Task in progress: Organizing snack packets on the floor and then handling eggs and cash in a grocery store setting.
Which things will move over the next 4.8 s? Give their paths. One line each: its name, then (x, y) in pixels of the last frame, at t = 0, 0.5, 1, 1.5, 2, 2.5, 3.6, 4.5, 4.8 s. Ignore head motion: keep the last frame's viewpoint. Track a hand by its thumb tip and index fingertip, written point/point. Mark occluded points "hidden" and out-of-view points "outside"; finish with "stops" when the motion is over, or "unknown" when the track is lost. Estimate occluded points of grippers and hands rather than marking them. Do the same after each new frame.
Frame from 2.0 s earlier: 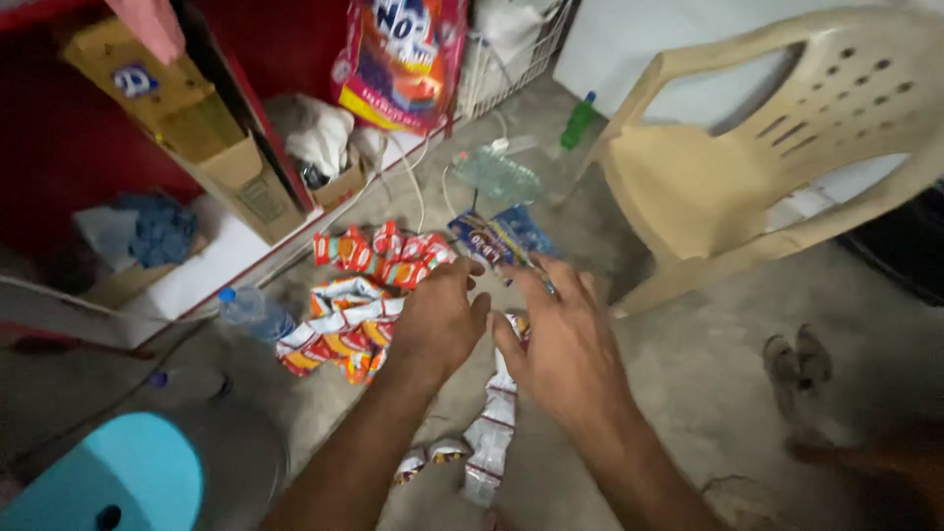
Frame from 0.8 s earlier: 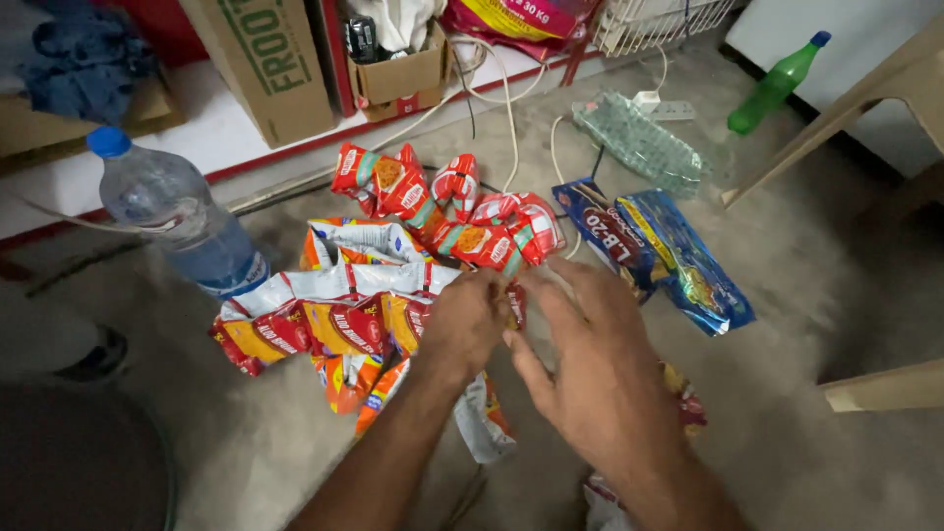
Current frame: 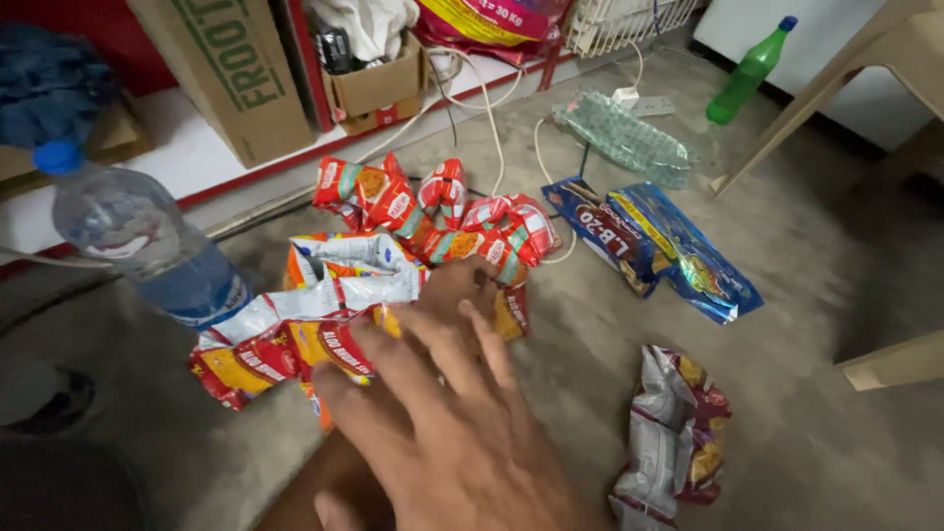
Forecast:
red and yellow Aloo Bhujia packet strip: (317, 327) (309, 327) (297, 332) (279, 315) (315, 327) stops
left hand: (491, 285)/(489, 275) (482, 281)/(479, 270) (476, 268)/(474, 259) (470, 269)/(466, 263) (481, 275)/(479, 260) (475, 262)/(470, 243) (460, 279)/(438, 220) (459, 287)/(445, 263) (471, 303)/(453, 272)
right hand: (324, 502)/(329, 368) (345, 463)/(359, 335) (353, 461)/(322, 383) (308, 467)/(277, 395) (343, 458)/(385, 275) (394, 361)/(439, 251) (457, 327)/(488, 246) (482, 330)/(493, 266) (478, 333)/(491, 263)

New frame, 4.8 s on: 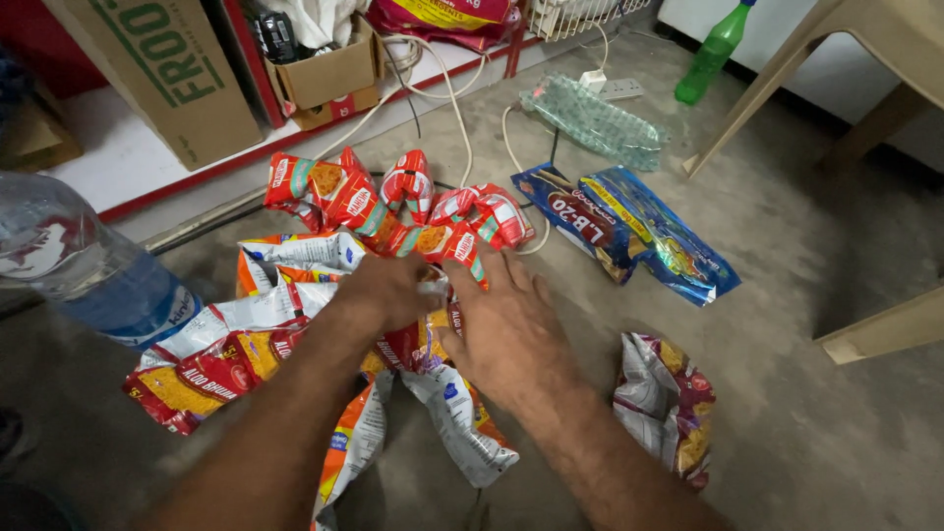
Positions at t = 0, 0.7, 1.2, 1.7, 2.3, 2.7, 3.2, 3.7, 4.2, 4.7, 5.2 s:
red and yellow Aloo Bhujia packet strip: (268, 336) (276, 342) (267, 352) (276, 358) (273, 350) (270, 356) (275, 359) (283, 361) (283, 377) (292, 379) (294, 389)
left hand: (440, 303)/(422, 272) (425, 334)/(426, 300) (450, 268)/(447, 261) (428, 340)/(432, 322) (480, 276)/(477, 273) (494, 292)/(495, 279) (496, 307)/(502, 295) (493, 333)/(481, 319) (471, 286)/(480, 290) (466, 302)/(456, 291) (491, 363)/(477, 358)
right hand: (444, 334)/(454, 259) (450, 341)/(448, 257) (470, 328)/(468, 263) (484, 320)/(470, 269) (473, 341)/(487, 242) (481, 344)/(499, 244) (508, 319)/(509, 277) (549, 302)/(547, 297) (516, 311)/(527, 288) (504, 332)/(499, 300) (495, 352)/(490, 322)

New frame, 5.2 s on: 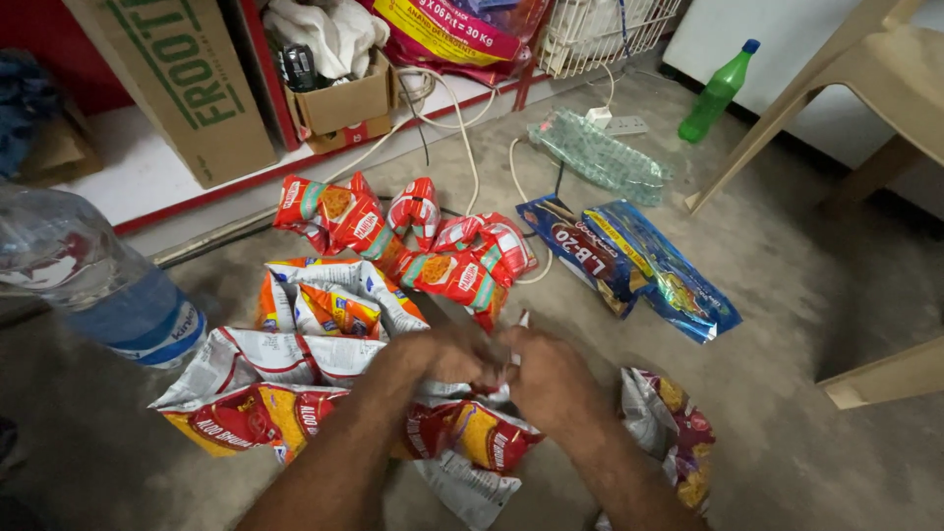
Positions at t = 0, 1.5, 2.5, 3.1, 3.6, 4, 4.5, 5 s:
red and yellow Aloo Bhujia packet strip: (322, 392) (355, 398) stops
red and teal Mahesh packet strip: (410, 239) (410, 239) (410, 239) (453, 242) (477, 228) (535, 228) (544, 260) (537, 252)
left hand: (501, 381)/(487, 375) (479, 311)/(455, 281) (481, 291)/(481, 289) (517, 261)/(518, 248) (526, 264)/(528, 253) (518, 182)/(483, 158) (542, 207)/(530, 235) (508, 172)/(492, 200)
right hand: (509, 369)/(505, 339) (500, 364)/(498, 317) (501, 369)/(503, 323) (518, 279)/(565, 267) (587, 243)/(605, 230) (562, 228)/(562, 207) (580, 234)/(586, 199) (543, 237)/(545, 212)

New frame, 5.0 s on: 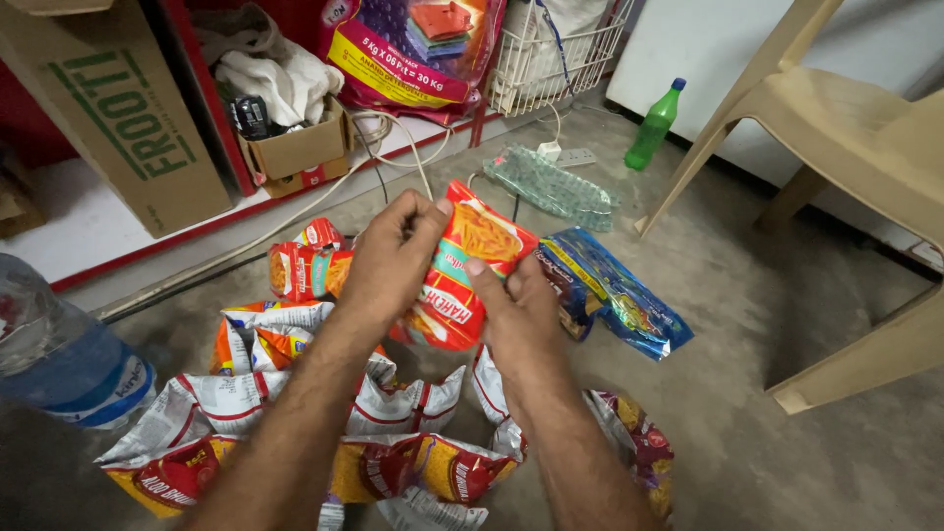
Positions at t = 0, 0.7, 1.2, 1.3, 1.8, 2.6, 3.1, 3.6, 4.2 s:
red and teal Mahesh packet strip: (457, 280) (462, 296) (460, 298) (464, 296) (461, 281) (474, 308) (464, 294) (463, 313) (482, 312)
left hand: (442, 206)/(432, 232) (480, 252)/(475, 296) (480, 245)/(446, 271) (478, 244)/(436, 256) (447, 245)/(457, 280) (499, 295)/(502, 260) (453, 236)/(447, 287) (482, 272)/(456, 244) (488, 256)/(466, 221)
right hand: (476, 265)/(481, 241) (524, 252)/(493, 251) (480, 274)/(537, 232) (491, 271)/(526, 245) (486, 295)/(495, 264) (522, 282)/(500, 284) (509, 278)/(498, 274) (493, 278)/(469, 291) (529, 284)/(517, 282)

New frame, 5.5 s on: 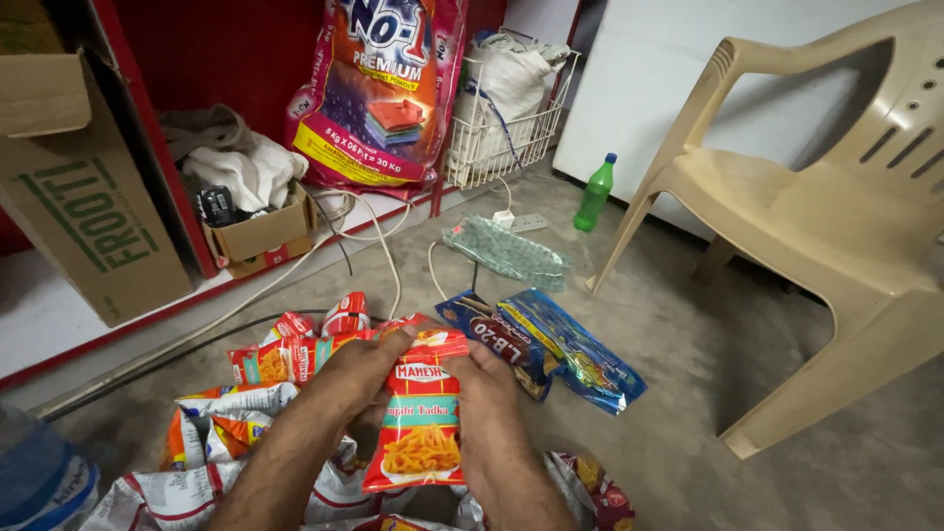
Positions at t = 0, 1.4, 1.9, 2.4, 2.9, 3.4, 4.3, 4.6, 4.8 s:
red and teal Mahesh packet strip: (417, 386) (416, 387) (435, 337) (432, 369) (438, 366) (405, 370) (405, 364) (399, 356) (399, 356)
left hand: (406, 331)/(408, 379) (408, 328)/(422, 351) (436, 322)/(431, 290) (431, 316)/(420, 342) (423, 309)/(437, 318) (386, 297)/(407, 303) (378, 293)/(395, 297) (365, 286)/(379, 284) (375, 289)/(368, 280)
right hand: (448, 355)/(432, 342) (448, 360)/(434, 346) (459, 357)/(450, 334) (456, 340)/(449, 333) (453, 335)/(449, 337) (410, 344)/(394, 323) (409, 367)/(389, 333) (404, 355)/(391, 359) (395, 377)/(387, 372)

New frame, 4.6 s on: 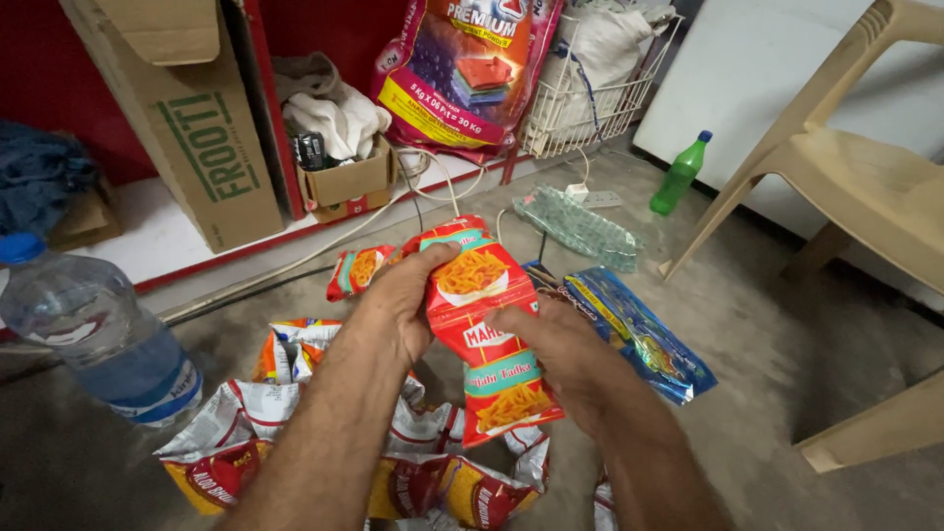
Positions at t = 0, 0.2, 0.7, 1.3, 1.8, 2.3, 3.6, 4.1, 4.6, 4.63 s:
red and teal Mahesh packet strip: (479, 317) (480, 317) (478, 317) (477, 317) (479, 326) (477, 321) (482, 322) (496, 345) (508, 362) (508, 362)
left hand: (452, 244)/(463, 245) (463, 248)/(455, 239) (469, 236)/(467, 234) (463, 231)/(466, 228) (501, 276)/(481, 243) (497, 261)/(484, 243) (514, 272)/(510, 277) (535, 315)/(534, 315) (535, 362)/(544, 339) (535, 364)/(543, 342)
right hand: (491, 316)/(474, 318) (480, 336)/(467, 331) (482, 360)/(473, 339) (479, 381)/(469, 346) (478, 405)/(464, 359) (484, 413)/(476, 373) (541, 303)/(527, 314) (555, 270)/(504, 288) (549, 285)/(508, 296) (548, 285)/(510, 296)

